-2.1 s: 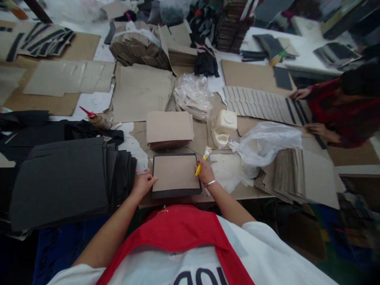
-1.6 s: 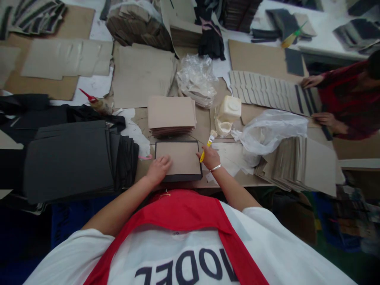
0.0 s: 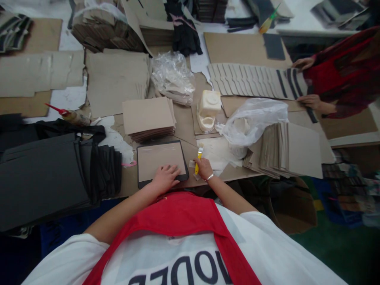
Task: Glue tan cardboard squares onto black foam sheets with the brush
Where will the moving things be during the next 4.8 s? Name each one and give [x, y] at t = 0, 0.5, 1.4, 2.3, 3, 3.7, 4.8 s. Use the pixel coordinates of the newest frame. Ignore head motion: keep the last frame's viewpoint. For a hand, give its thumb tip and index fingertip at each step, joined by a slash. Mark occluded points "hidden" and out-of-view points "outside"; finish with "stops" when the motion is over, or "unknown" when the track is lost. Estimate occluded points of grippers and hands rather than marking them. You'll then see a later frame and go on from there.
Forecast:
yellow-handled glue brush: [198, 161] [186, 152] [181, 142] [171, 152] [160, 155] [165, 158] [142, 150]
thin white strip: hidden [171, 163] [155, 148] stops
black foam sheet: [37, 180] [37, 180] [37, 180] [37, 180] [54, 177] [43, 187] [37, 181]
left hand: [178, 181]/[181, 171] [167, 161]/[167, 164] [142, 150]/[140, 155] [161, 166]/[157, 152] [10, 190]/outside outside outside
right hand: [197, 165]/[194, 161] [178, 163]/[178, 157] [174, 148]/[177, 142] [167, 159]/[165, 155] [154, 166]/[150, 159] [159, 170]/[156, 163] [131, 163]/[131, 155]

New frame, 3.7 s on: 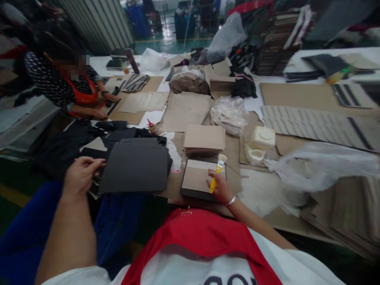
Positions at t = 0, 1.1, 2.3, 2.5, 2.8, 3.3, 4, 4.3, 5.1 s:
yellow-handled glue brush: [217, 173] [203, 161] [165, 159] [165, 158] [173, 155] [204, 165] [235, 189] [236, 183] [265, 160]
black foam sheet: [135, 166] [132, 162] [135, 162] [136, 161] [144, 163] [173, 171] [207, 181] stops
black foam sheet: hidden hidden hidden [132, 167] [123, 157] [133, 166] [137, 166] stops
left hand: [104, 161]/[97, 162] [111, 167]/[107, 161] [116, 170]/[113, 167] [116, 169]/[121, 167] [125, 172]/[126, 167] [134, 175]/[132, 167] [197, 202]/[200, 186] [195, 198]/[198, 185] [202, 187]/[200, 176]
right hand: [209, 182]/[208, 175] [192, 168]/[194, 162] [155, 168]/[159, 162] [156, 165]/[160, 160] [165, 161]/[167, 159] [194, 170]/[197, 169] [226, 189]/[228, 188] [228, 186]/[231, 183] [262, 161]/[260, 159]

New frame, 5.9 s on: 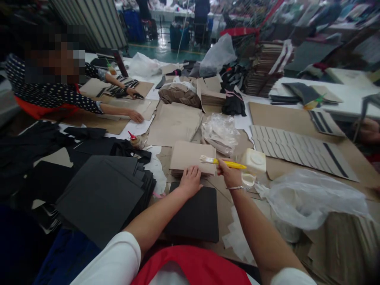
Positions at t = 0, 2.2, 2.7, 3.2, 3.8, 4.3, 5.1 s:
yellow-handled glue brush: [224, 163] [218, 170] [233, 211] [223, 206] [223, 205] [220, 203] [220, 202]
tan cardboard square: [193, 157] [176, 149] [199, 213] [191, 207] stops
left hand: [202, 184]/[200, 170] [174, 169]/[169, 160] [171, 207]/[170, 209] [170, 199]/[169, 202] [171, 200]/[169, 203] [169, 199]/[166, 204] [170, 201]/[174, 197]
right hand: [210, 158]/[210, 159] [210, 169]/[211, 166] [223, 209]/[227, 209] [214, 205]/[217, 205] stops

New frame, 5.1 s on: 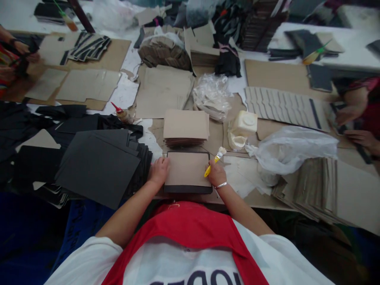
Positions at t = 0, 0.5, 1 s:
yellow-handled glue brush: [214, 162] [193, 156] [217, 157]
left hand: [168, 167]/[171, 163] [187, 180]/[188, 169] [191, 186]/[190, 171]
right hand: [207, 166]/[209, 165] [193, 150]/[189, 153] [213, 154]/[212, 155]

